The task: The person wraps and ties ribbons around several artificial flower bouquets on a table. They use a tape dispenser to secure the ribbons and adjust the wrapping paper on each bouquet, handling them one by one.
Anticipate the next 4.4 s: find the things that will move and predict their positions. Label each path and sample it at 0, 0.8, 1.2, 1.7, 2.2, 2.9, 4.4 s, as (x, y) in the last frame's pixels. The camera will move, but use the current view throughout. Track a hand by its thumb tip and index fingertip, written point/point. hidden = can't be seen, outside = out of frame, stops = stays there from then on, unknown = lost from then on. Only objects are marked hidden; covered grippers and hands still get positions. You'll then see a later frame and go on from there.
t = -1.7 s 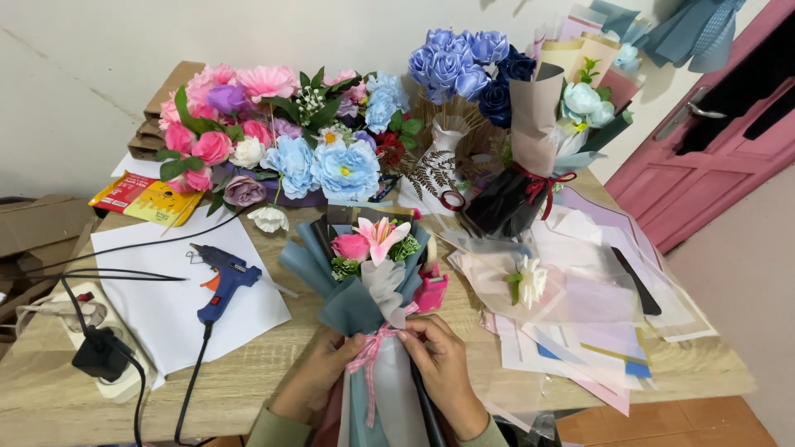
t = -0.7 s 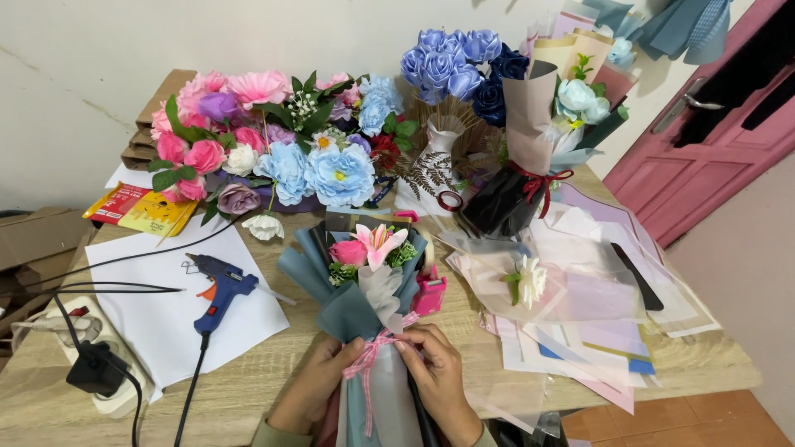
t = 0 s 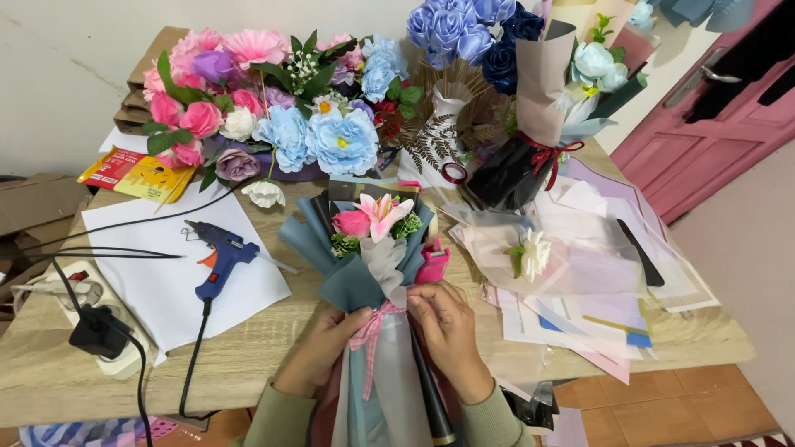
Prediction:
pink lily bouquet in teal wrapping: (373, 276) (360, 273) (361, 272) (356, 269) (356, 269) (359, 274) (364, 280)
pink gingham ribbon: (375, 320) (369, 322) (377, 321) (381, 320) (412, 322) (382, 311) (398, 385)
left hand: (371, 308)/(379, 287) (366, 303)/(377, 312) (365, 303)/(363, 318) (356, 294)/(373, 297) (355, 295)/(368, 311) (358, 303)/(366, 288) (358, 301)/(375, 305)
right hand: (414, 298)/(409, 299) (381, 350)/(373, 355) (404, 364)/(394, 363) (448, 398)/(446, 403) (574, 386)/(569, 389) (439, 327)/(434, 310) (411, 438)/(413, 415)

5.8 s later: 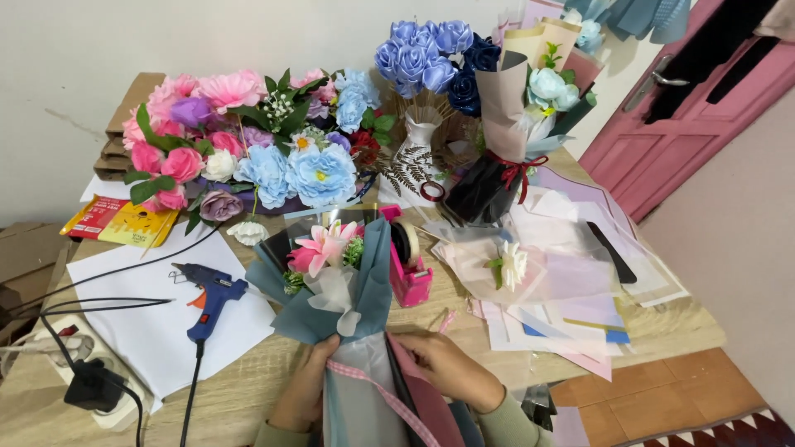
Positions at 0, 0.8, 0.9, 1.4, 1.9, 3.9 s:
pink gingham ribbon: (379, 391) (535, 220) (524, 199) (424, 261) stops
cream-white artificial rose: (512, 266) (512, 266) (512, 266) (512, 266) hidden (282, 120)
left hand: (336, 334)/(335, 324) (335, 336)/(333, 330) (335, 336)/(331, 335) (340, 338)/(331, 342) (340, 333)/(329, 346) (348, 332)/(335, 358)
right hand: (400, 358)/(382, 337) (592, 179)/(581, 171) (566, 150)/(555, 146) (466, 217)/(460, 213) (492, 234)/(483, 233) (269, 144)/(269, 141)

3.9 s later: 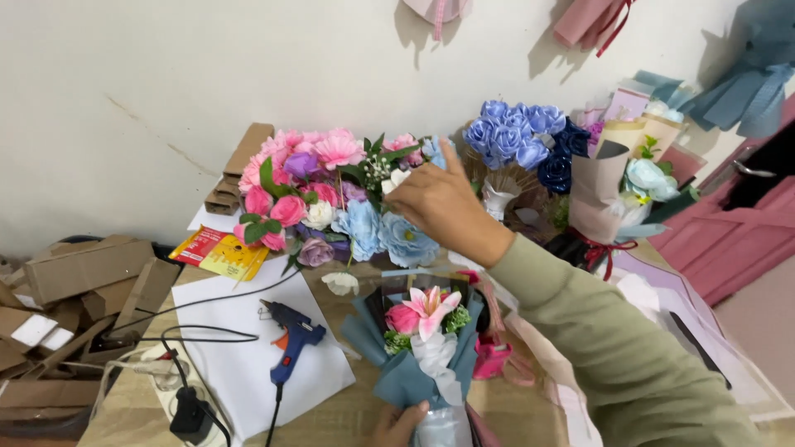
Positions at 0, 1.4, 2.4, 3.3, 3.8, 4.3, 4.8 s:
pink lily bouquet in teal wrapping: (425, 366) (451, 374) (425, 368) (425, 364) (441, 370) stops
pink gingham ribbon: (503, 341) (503, 341) (544, 327) stops
cream-white artificial rose: (397, 185) (414, 192) stops
pink tape dispenser: (488, 348) (488, 348) (488, 348) (498, 339) (504, 351) stops
left hand: (424, 400)/(407, 427) (447, 394)/(459, 395) (420, 392)/(420, 379) (421, 389)/(424, 379) (439, 397)/(427, 386) (439, 394)/(439, 374) (431, 390)/(418, 382)
right hand: (391, 209)/(391, 205) (487, 424)/(481, 405) (555, 301)/(553, 309) (491, 364)/(533, 316) (538, 377)/(541, 364) (467, 428)/(463, 404) (478, 431)/(473, 405)

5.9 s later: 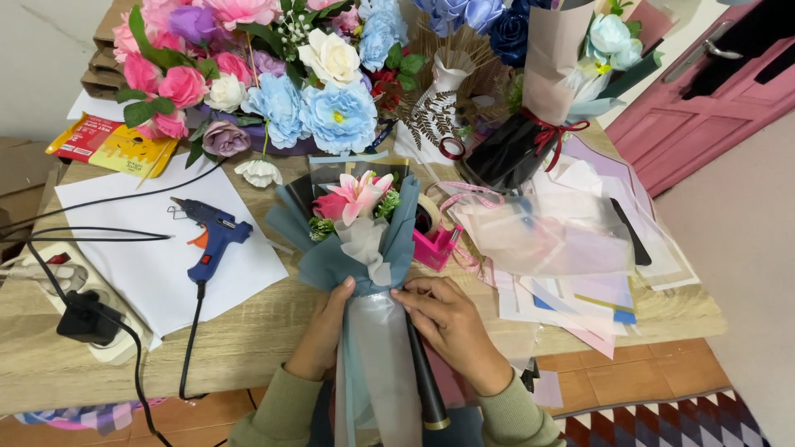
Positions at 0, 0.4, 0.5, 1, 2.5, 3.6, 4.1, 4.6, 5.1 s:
left hand: (351, 276)/(353, 269) (357, 281)/(370, 270) (359, 284)/(358, 274) (377, 300)/(371, 281) (388, 312)/(382, 281) (395, 325)/(394, 284) (389, 320)/(391, 308) (367, 291)/(363, 272) (380, 300)/(371, 272)
right hand: (407, 308)/(393, 292) (410, 308)/(403, 286) (411, 305)/(404, 285) (406, 296)/(407, 290) (391, 291)/(391, 280) (370, 312)/(359, 297) (368, 306)/(374, 305) (416, 291)/(418, 280) (409, 304)/(402, 288)

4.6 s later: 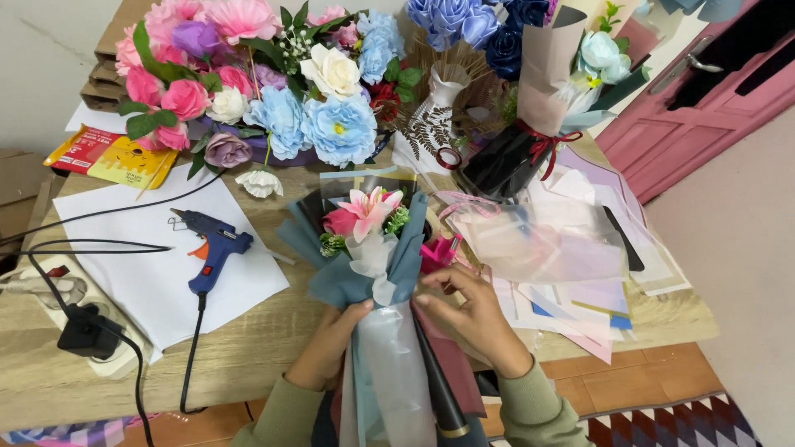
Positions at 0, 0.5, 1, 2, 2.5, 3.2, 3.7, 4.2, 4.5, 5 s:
pink lily bouquet in teal wrapping: (369, 276) (362, 274) (360, 273) (359, 273) (358, 273) (363, 269) (352, 282) stops
left hand: (370, 299)/(365, 281) (383, 308)/(372, 281) (389, 319)/(385, 298) (387, 318)/(387, 305) (385, 318)/(382, 295) (360, 303)/(309, 266) (415, 332)/(382, 326) (393, 339)/(401, 333) (384, 334)/(393, 335) (380, 336)/(390, 343)
right hand: (419, 299)/(421, 287) (412, 311)/(405, 295) (403, 293)/(422, 307) (404, 294)/(405, 294) (415, 291)/(408, 291) (412, 291)/(405, 292) (401, 305)/(398, 312) (401, 302)/(397, 308) stops

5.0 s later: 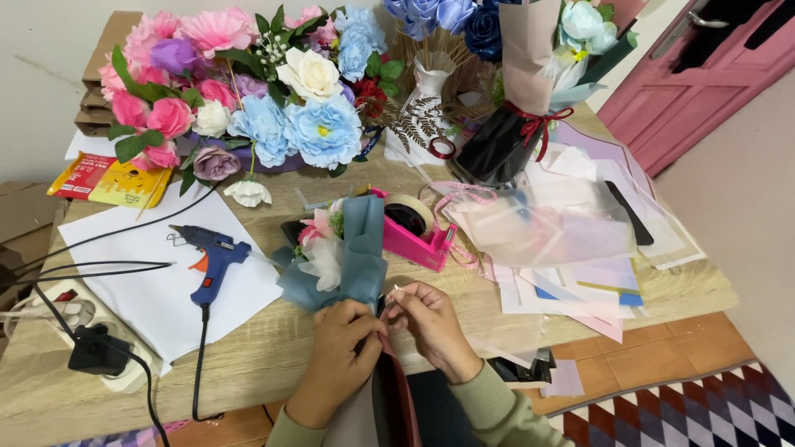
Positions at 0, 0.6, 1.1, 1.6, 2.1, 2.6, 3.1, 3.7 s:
right hand: (395, 292)/(391, 300) (393, 282)/(387, 287) (427, 262)/(418, 265) (468, 250)/(462, 246) (444, 259)/(446, 252) (450, 253)/(451, 252) (455, 291)/(459, 288) (521, 248)/(518, 248)

